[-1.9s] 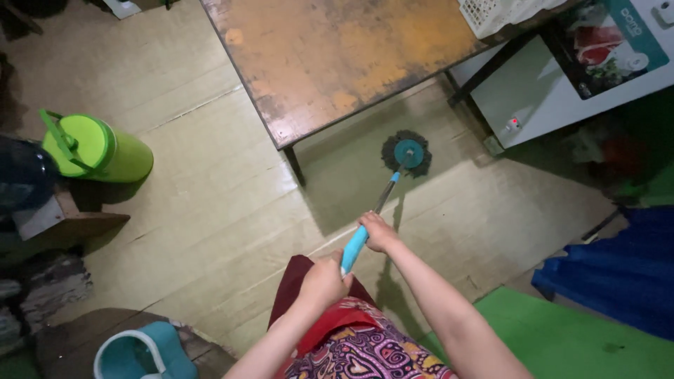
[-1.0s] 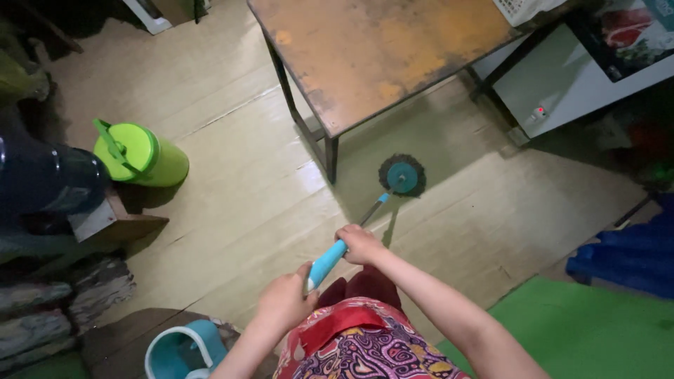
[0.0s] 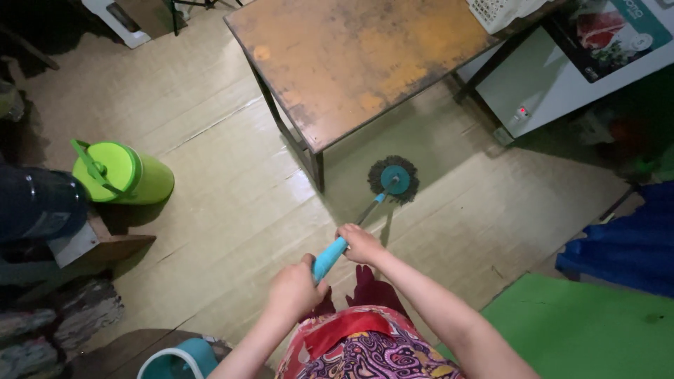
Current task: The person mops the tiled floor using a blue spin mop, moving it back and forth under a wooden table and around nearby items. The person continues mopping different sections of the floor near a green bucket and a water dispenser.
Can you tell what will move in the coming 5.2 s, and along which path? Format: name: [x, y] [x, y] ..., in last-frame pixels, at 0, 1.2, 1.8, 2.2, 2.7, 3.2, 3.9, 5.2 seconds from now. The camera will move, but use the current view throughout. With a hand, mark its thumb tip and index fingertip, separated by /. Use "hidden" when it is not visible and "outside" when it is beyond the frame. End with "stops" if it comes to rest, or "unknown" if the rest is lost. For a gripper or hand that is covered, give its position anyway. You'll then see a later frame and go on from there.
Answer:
blue spin mop: [368, 213] [358, 225] [289, 279] [285, 282] [313, 265] [337, 250] [387, 258] [600, 193]
left hand: [320, 283]/[308, 269] [309, 302]/[302, 271] outside/[210, 345] outside/[211, 354] [254, 356]/[246, 332] [297, 331]/[286, 309] [308, 290]/[311, 282] [555, 203]/[555, 191]
right hand: [345, 248]/[339, 239] [344, 256]/[335, 247] [277, 311]/[264, 302] [274, 315]/[262, 309] [298, 300]/[290, 292] [318, 296]/[314, 276] [372, 286]/[380, 284] [671, 193]/outside

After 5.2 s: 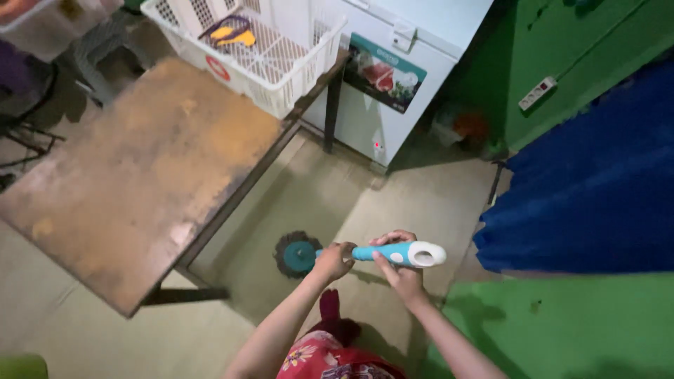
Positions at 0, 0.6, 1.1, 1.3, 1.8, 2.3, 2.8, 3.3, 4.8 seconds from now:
blue spin mop: [358, 254] [344, 200] [350, 156] [345, 149] [292, 197] [263, 312] outside [297, 341] [296, 359]
left hand: [351, 262]/[352, 248] [342, 219]/[339, 210] [347, 187]/[341, 184] [340, 179]/[338, 180] [289, 227]/[286, 225] [268, 317]/[262, 314] [278, 351]/[262, 352] [298, 311]/[303, 304] [299, 323]/[303, 312]
right hand: [371, 256]/[391, 237] [349, 185]/[357, 180] [371, 113]/[369, 114] [367, 108]/[368, 102] [323, 151]/[318, 146] [306, 294]/[283, 290] [313, 361]/[290, 369] [377, 311]/[370, 303] [370, 321]/[369, 315]

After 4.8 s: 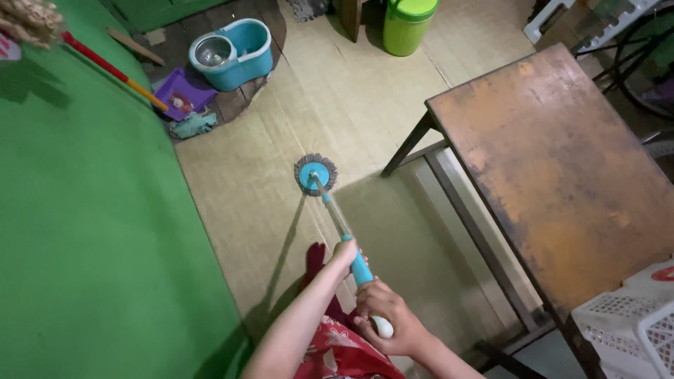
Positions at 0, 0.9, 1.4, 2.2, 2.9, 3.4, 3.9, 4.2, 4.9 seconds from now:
blue spin mop: [342, 230] [319, 135] [327, 134] [357, 177] [338, 114] [333, 94] [332, 91] [326, 86] [314, 83]
left hand: [352, 240]/[359, 248] [330, 161]/[335, 170] [338, 162]/[340, 171] [366, 202]/[367, 207] [354, 144]/[359, 152] [354, 135]/[356, 139] [352, 124]/[352, 131] [345, 116]/[346, 125] [334, 118]/[338, 124]
right hand: [358, 320]/[364, 323] [321, 179]/[323, 175] [329, 174]/[334, 175] [383, 237]/[389, 237] [351, 123]/[357, 122] [343, 109]/[346, 109] [344, 107]/[344, 107] [335, 106]/[339, 109] [323, 100]/[322, 95]

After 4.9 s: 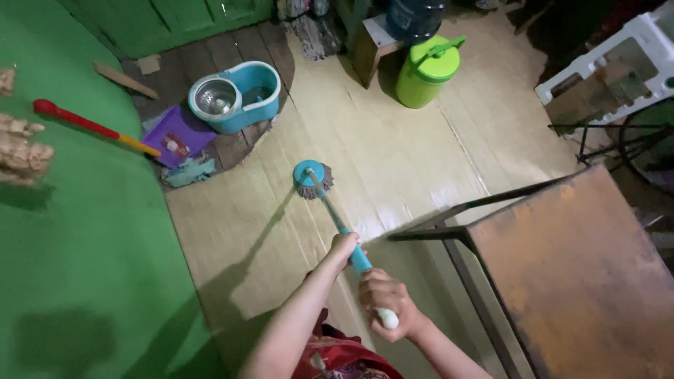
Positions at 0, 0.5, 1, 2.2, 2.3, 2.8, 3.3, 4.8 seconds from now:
blue spin mop: [341, 226] [318, 173] [333, 180] [341, 144] [335, 140] [323, 108] [334, 133] [324, 90]
left hand: [355, 238]/[358, 241] [334, 192]/[335, 198] [349, 201]/[352, 207] [352, 171]/[354, 174] [345, 168]/[348, 173] [333, 140]/[337, 145] [344, 162]/[348, 171] [333, 133]/[336, 138]
right hand: [369, 321]/[368, 315] [330, 244]/[329, 241] [352, 246]/[354, 247] [362, 192]/[367, 195] [354, 186]/[359, 185] [335, 130]/[338, 128] [341, 158]/[347, 159] [324, 116]/[327, 114]

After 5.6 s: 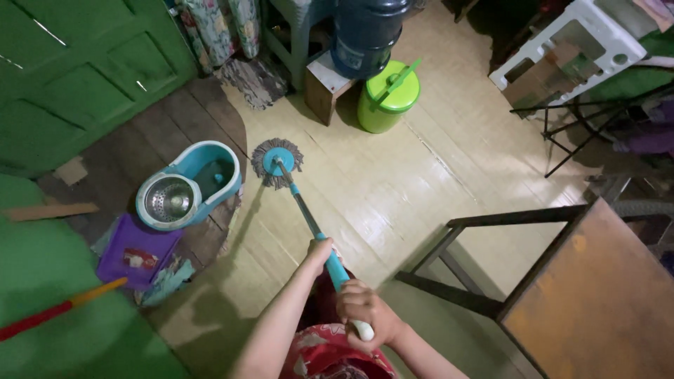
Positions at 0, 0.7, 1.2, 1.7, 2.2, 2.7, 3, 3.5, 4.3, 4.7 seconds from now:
blue spin mop: [315, 230] [305, 186] [294, 242] [305, 283] [326, 360] outside outside outside [291, 348] outside
left hand: [329, 241]/[332, 247] [317, 201]/[320, 205] [308, 245]/[313, 251] [315, 278]/[321, 283] [333, 334]/[338, 340] [345, 377]/outside outside [339, 372]/outside [316, 321]/[319, 323] [329, 367]/[337, 334]
right hand: [348, 331]/[349, 327] [326, 260]/[333, 257] [313, 361]/[311, 356] outside outside outside outside outside outside outside

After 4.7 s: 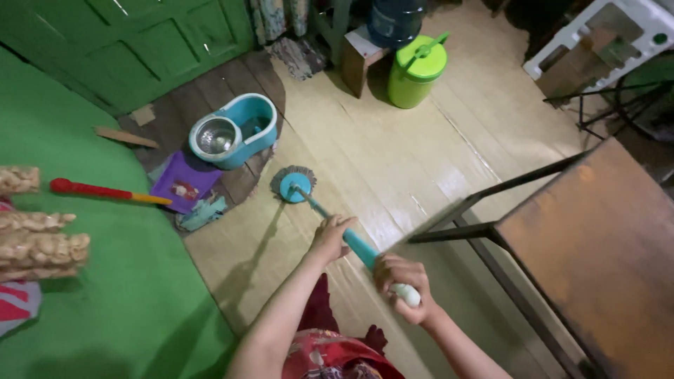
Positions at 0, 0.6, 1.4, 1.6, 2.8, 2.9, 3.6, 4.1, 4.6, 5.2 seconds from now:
blue spin mop: [343, 232] [400, 316] [359, 305] [343, 295] [367, 343] [361, 340] [320, 312] [277, 279] [291, 268] [285, 269]
left hand: [345, 248]/[355, 219] [386, 312]/[392, 305] [355, 303]/[357, 291] [341, 297]/[343, 284] [362, 334]/[361, 322] [359, 334]/[357, 318] [329, 313]/[330, 296] [292, 259]/[296, 270] [310, 269]/[307, 260] [303, 270]/[303, 265]
right hand: [387, 298]/[385, 299] outside outside outside outside outside outside [293, 333]/[302, 300] [323, 316]/[323, 308] [317, 298]/[320, 291]

